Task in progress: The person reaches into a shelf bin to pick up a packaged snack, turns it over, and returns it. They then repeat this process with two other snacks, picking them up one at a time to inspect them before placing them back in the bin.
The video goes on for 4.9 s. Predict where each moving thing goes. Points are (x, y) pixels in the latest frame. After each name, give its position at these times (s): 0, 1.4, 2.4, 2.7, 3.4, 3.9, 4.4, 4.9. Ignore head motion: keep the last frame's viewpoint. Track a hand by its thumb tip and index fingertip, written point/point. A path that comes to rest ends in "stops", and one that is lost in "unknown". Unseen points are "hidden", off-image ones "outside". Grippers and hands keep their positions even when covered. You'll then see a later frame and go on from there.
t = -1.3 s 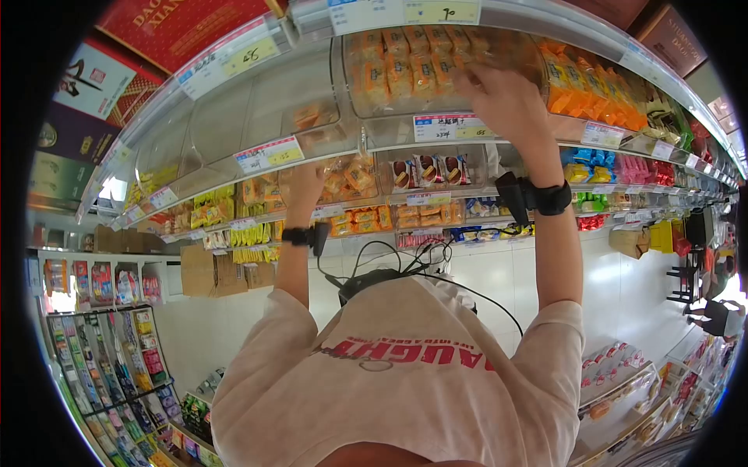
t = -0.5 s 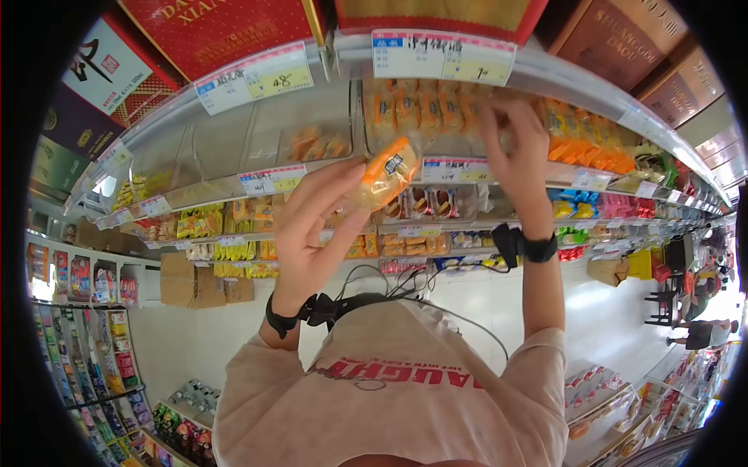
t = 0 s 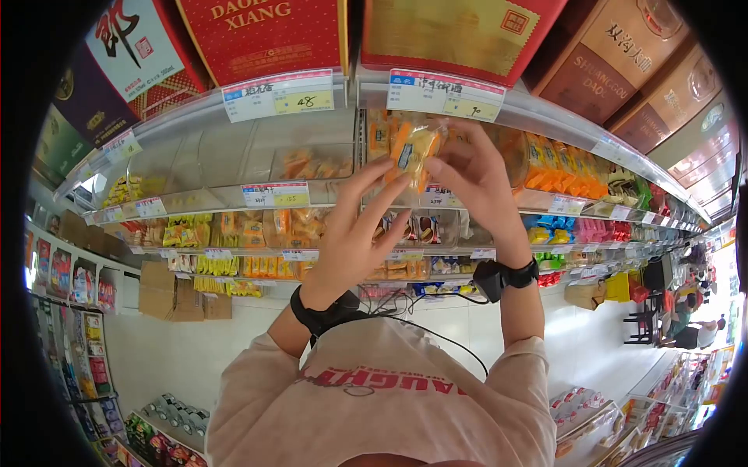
orange wrapped snack cake: (414, 149) (390, 164) (381, 162) stops
left hand: (401, 212)/(414, 185) (396, 225)/(401, 215) (397, 230)/(402, 219) (398, 230)/(401, 220) stops
right hand: (430, 165)/(435, 122) (384, 172)/(400, 160) (392, 148)/(402, 148) (388, 156)/(387, 154) (405, 146)/(410, 145) (424, 141)/(436, 157) (434, 136)/(444, 150) (437, 144)/(444, 157)

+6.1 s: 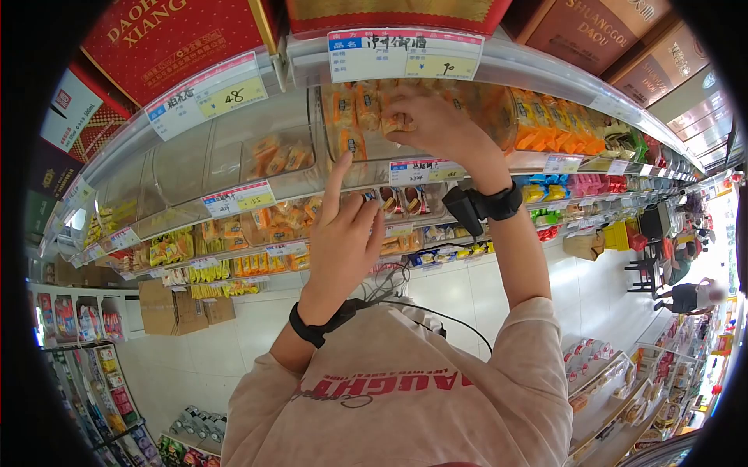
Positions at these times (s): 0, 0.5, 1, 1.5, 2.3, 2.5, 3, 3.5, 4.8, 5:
left hand: (375, 215)/(377, 209) (373, 215)/(375, 210) (373, 216)/(375, 209) (372, 218)/(372, 212) (373, 217)/(373, 215) (374, 216)/(373, 215) (372, 215)/(371, 213) (363, 245)/(363, 236) (326, 229)/(306, 200) (312, 231)/(301, 207)
right hand: (393, 134)/(390, 116) (395, 131)/(390, 115) (405, 132)/(384, 102) (395, 126)/(402, 108) (377, 96)/(383, 94) (380, 94)/(387, 92) (422, 121)/(447, 122) (426, 132)/(436, 114) (332, 213)/(328, 202) (326, 211)/(324, 188)

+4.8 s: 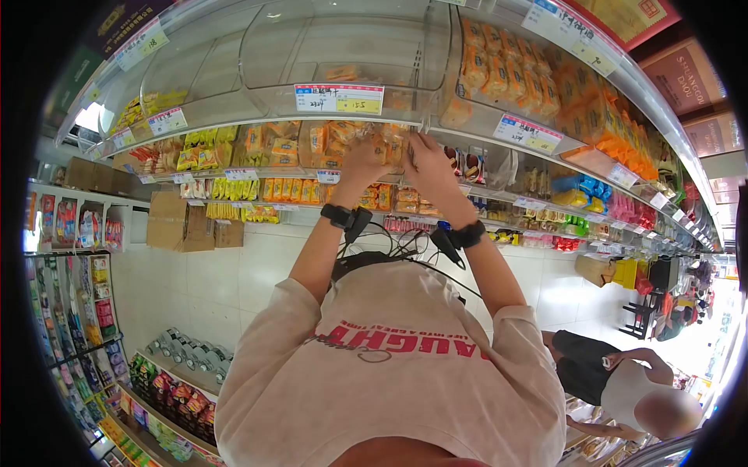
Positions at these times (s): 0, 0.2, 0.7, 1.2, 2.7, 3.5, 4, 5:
orange wrapped snack cake: hidden (371, 151) (348, 149) (352, 147) (482, 192) (510, 82) (495, 94) (488, 87)
orange wrapped snack cake: hidden hidden hidden (409, 150) (489, 162) (532, 85) (513, 99) (510, 95)
left hand: (386, 168)/(373, 135) (371, 166)/(365, 141) (352, 164)/(350, 136) (364, 155)/(362, 133) (467, 221)/(479, 129) (498, 143)/(511, 102) (491, 141)/(506, 128) (514, 151)/(495, 116)
right hand: (409, 151)/(407, 139) (395, 150)/(397, 128) (396, 144)/(397, 118) (406, 165)/(412, 134) (477, 224)/(525, 141) (529, 79)/(542, 67) (490, 84)/(515, 87) (525, 91)/(529, 103)

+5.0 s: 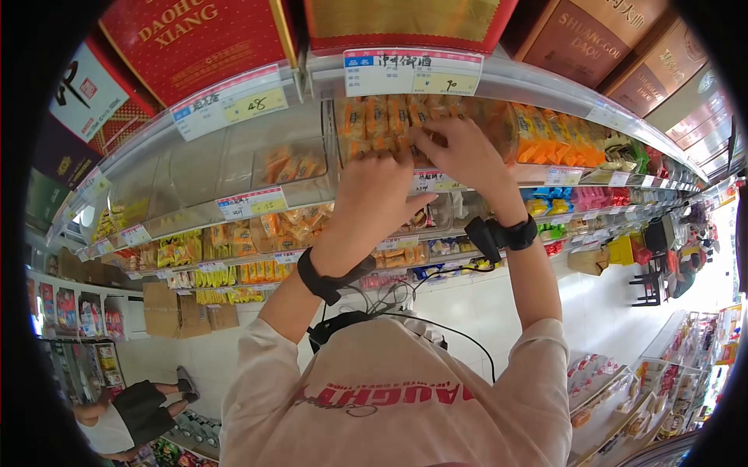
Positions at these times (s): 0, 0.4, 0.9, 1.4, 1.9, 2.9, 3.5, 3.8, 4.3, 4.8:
orange wrapped snack cake: (408, 145) (405, 143) hidden hidden hidden (417, 144) (415, 135) (417, 132) (411, 147) (411, 147)
left hand: (425, 200)/(396, 173) (432, 190)/(412, 152) (426, 193)/(413, 166) (429, 194)/(417, 167) (429, 194)/(420, 164) (424, 194)/(418, 165) (432, 195)/(419, 157) (429, 194)/(419, 155) (388, 278)/(394, 264) (347, 259)/(346, 244)
right hand: (420, 137)/(432, 145) (424, 135)/(427, 144) (405, 150)/(393, 137) (412, 118)/(421, 115) (419, 124)/(426, 127) (434, 142)/(438, 144) (433, 139)/(443, 137) (435, 138)/(444, 144) (435, 132)/(442, 143) (422, 140)/(424, 143)

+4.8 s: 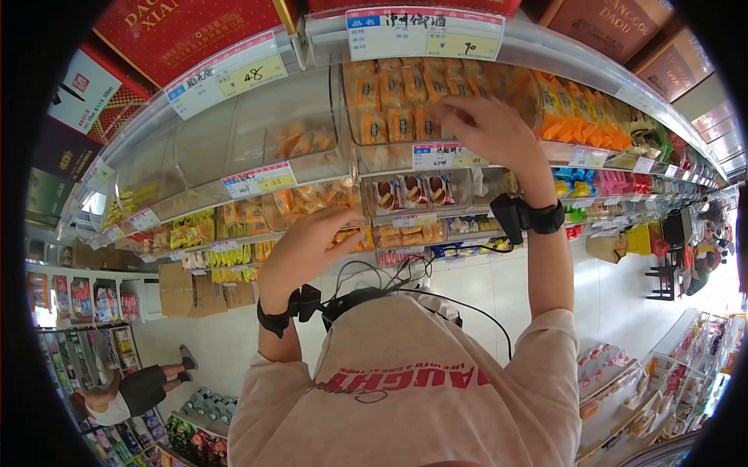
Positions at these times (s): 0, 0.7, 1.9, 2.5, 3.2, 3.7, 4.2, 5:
left hand: (360, 237)/(359, 221) (373, 244)/(372, 225) (441, 180)/(439, 127) (444, 178)/(440, 124) (442, 177)/(441, 125) (438, 174)/(439, 130) (398, 170)/(401, 136) (427, 197)/(436, 147)
right hand: (440, 112)/(442, 115) (443, 113)/(446, 111) (420, 64)/(415, 64) (428, 67)/(424, 67) (438, 114)/(439, 119) (446, 94)/(445, 100) (445, 96)/(452, 99) (415, 108)/(416, 98)

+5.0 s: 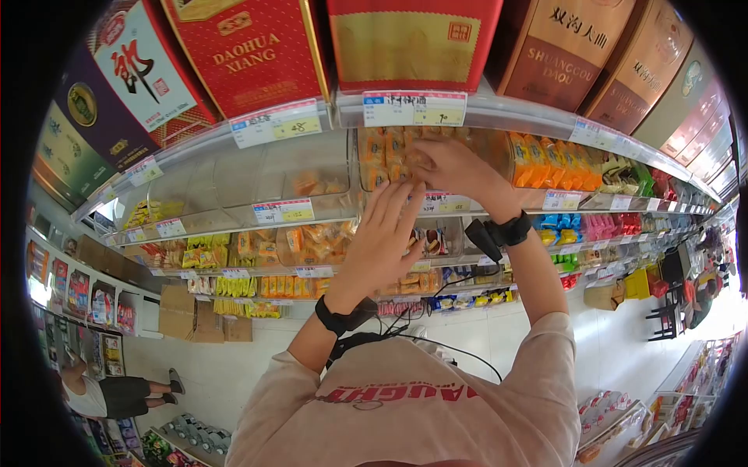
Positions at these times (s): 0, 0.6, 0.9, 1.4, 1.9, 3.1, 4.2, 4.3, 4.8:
left hand: (416, 234)/(423, 192) (377, 245)/(387, 235) (377, 260)/(386, 251) (356, 266)/(361, 259) (346, 267)/(352, 259) (379, 265)/(386, 258) (382, 243)/(390, 232) (392, 237)/(399, 223) (414, 210)/(411, 181)
right hand: (410, 164)/(412, 156) (392, 160)/(414, 150) (378, 185)/(404, 137) (378, 190)/(416, 145) (392, 193)/(421, 139) (388, 192)/(416, 173) (395, 181)/(394, 170) (396, 180)/(395, 172) (411, 171)/(419, 175)

